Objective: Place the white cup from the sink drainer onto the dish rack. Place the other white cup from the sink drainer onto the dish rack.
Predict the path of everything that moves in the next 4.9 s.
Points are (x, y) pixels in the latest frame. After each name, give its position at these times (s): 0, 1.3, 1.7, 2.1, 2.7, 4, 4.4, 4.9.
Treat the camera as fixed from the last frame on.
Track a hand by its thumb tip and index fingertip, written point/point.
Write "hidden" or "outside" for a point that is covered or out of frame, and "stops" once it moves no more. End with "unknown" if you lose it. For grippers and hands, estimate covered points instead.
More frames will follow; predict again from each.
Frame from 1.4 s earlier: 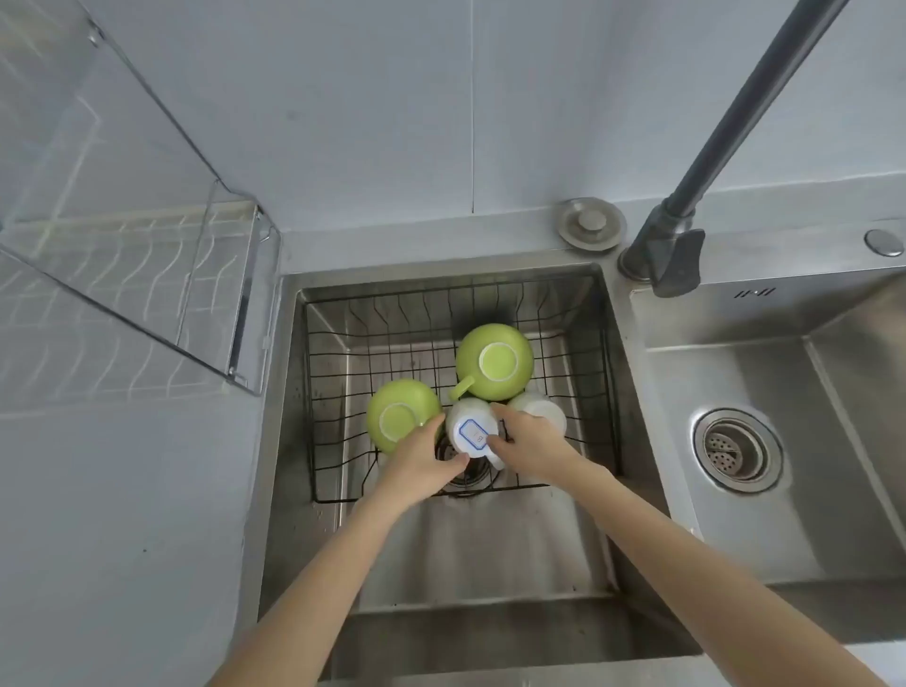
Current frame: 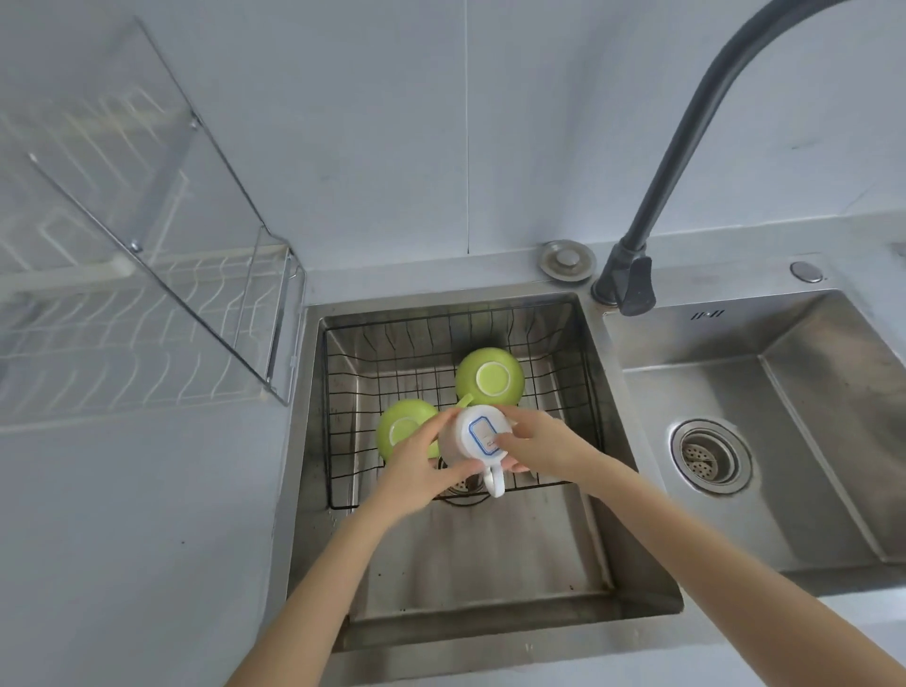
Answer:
white cup with blue label: (477, 438) outside outside outside (62, 193) stops
left hand: (482, 465)/(472, 411) outside outside outside (32, 204)/(63, 160) (199, 157)/(208, 50) (401, 308)/(376, 250) (490, 392)/(467, 366)
right hand: (496, 432)/(477, 418) outside outside outside (44, 190)/(75, 131) (322, 195)/(336, 117) (498, 288)/(498, 237) (531, 379)/(530, 347)

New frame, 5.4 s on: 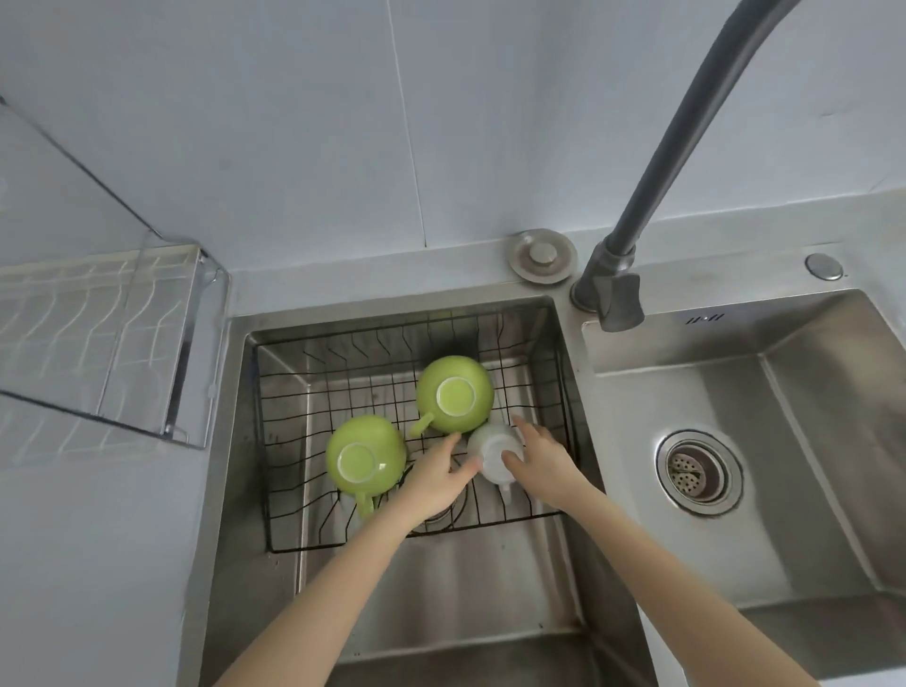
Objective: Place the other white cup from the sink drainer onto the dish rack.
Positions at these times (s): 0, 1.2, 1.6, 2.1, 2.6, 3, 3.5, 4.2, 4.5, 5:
plain white cup: (495, 452) (498, 446) (476, 451) (397, 500) (50, 512) outside hidden outside outside outside
left hand: (481, 454)/(459, 427) (489, 439)/(481, 431) (453, 440)/(454, 427) (329, 523)/(367, 479) outside outside unknown
right hand: (505, 450)/(514, 411) (507, 437)/(508, 406) (503, 491)/(485, 415) (391, 573)/(397, 466) outside unknown

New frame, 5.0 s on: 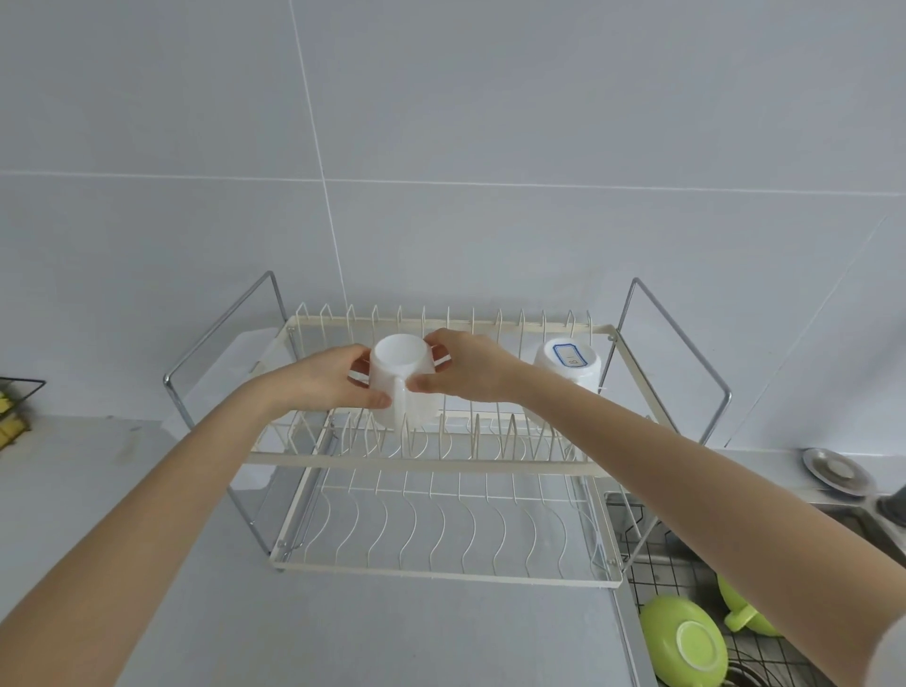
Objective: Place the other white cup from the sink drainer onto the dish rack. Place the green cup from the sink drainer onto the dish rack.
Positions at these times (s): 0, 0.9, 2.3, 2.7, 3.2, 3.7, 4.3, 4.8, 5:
green cup: (750, 605) (750, 605) (750, 605) (750, 605) (757, 590) (737, 596) (765, 602) (820, 615) (836, 633)
left hand: (390, 403)/(384, 371) (565, 341)/(525, 285) outside/(853, 450) (882, 567)/(819, 510) (803, 582)/(758, 555) (772, 582)/(728, 547) (798, 589)/(752, 563) (866, 641)/(802, 580) (887, 679)/(818, 603)
right hand: (406, 384)/(420, 346) (642, 370)/(613, 304) outside outside/(893, 546) (851, 613)/(833, 600) (799, 603)/(795, 598) (832, 597)/(827, 587) outside/(879, 587) outside/(899, 602)

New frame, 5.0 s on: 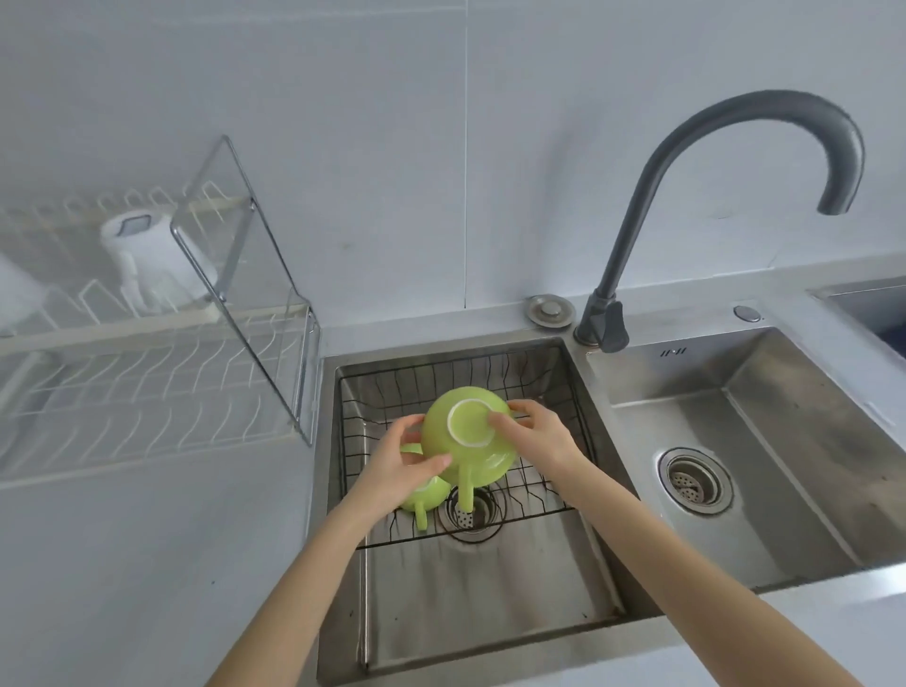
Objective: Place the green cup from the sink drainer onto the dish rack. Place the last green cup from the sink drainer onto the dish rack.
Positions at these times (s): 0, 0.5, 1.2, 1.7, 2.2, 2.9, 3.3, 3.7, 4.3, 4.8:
green cup: (470, 436) (370, 479) (195, 470) (204, 400) (232, 380) (232, 379) stops
left hand: (450, 458)/(432, 415) (339, 507)/(324, 445) (156, 497)/(157, 442) (170, 416)/(173, 379) (200, 384)/(203, 363) (207, 390)/(206, 356) (164, 424)/(171, 387) (199, 490)/(214, 449) (363, 479)/(366, 441) (417, 472)/(403, 448)
right hand: (488, 413)/(502, 401) (379, 448)/(408, 427) (191, 436)/(241, 417) (202, 370)/(242, 357) (236, 351)/(262, 358) (205, 374)/(250, 350) (184, 420)/(221, 363) (257, 490)/(285, 439) (416, 478)/(431, 440) (448, 468)/(457, 444)

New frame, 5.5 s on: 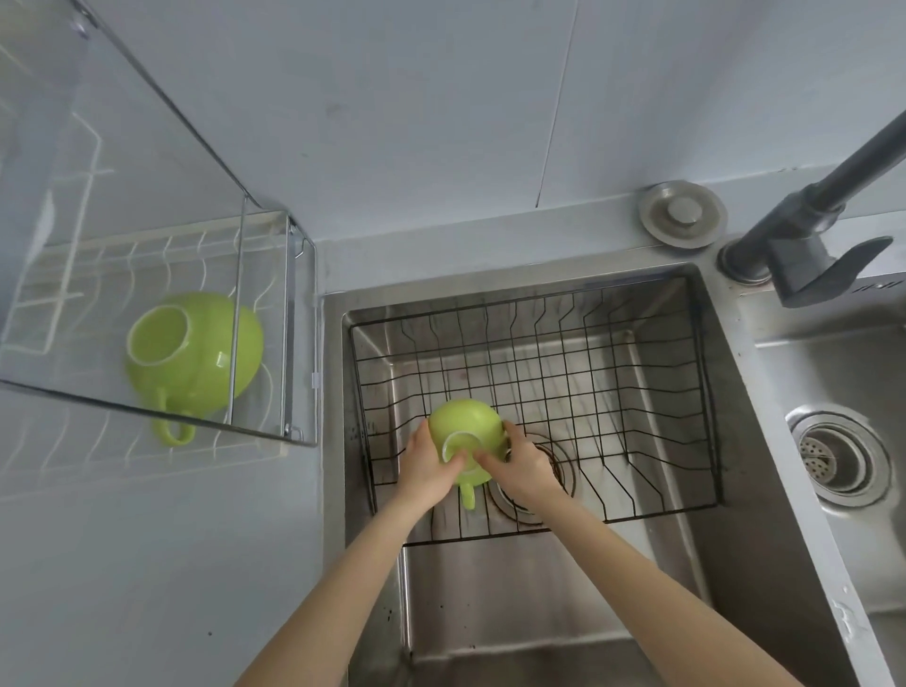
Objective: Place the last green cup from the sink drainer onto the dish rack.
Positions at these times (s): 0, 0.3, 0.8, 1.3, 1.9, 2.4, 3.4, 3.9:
green cup: (467, 441) (466, 441) (471, 441) (450, 481) (292, 547) (153, 538) (77, 377) (79, 374)
left hand: (463, 452)/(443, 426) (465, 448)/(441, 419) (467, 455)/(433, 409) (415, 546)/(387, 464) outside/(161, 561) outside outside outside
right hand: (476, 450)/(504, 419) (477, 447)/(503, 418) (490, 451)/(516, 424) (461, 539)/(496, 480) outside/(283, 591) outside/(102, 565) outside/(29, 349) outside/(39, 347)

